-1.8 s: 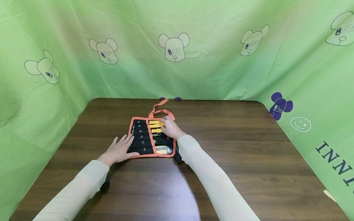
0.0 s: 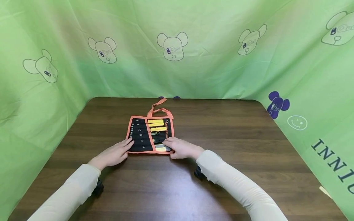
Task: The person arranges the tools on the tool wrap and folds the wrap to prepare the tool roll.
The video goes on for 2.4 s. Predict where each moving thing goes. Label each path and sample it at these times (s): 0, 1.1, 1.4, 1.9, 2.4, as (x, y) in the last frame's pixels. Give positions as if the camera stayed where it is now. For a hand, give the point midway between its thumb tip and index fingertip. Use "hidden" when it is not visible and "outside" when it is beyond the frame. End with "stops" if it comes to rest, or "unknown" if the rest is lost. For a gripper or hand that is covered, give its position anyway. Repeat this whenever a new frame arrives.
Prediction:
left hand: (140, 148) (139, 130) (140, 132) (141, 137) (138, 133)
right hand: (175, 148) (176, 129) (175, 132) (175, 137) (175, 132)

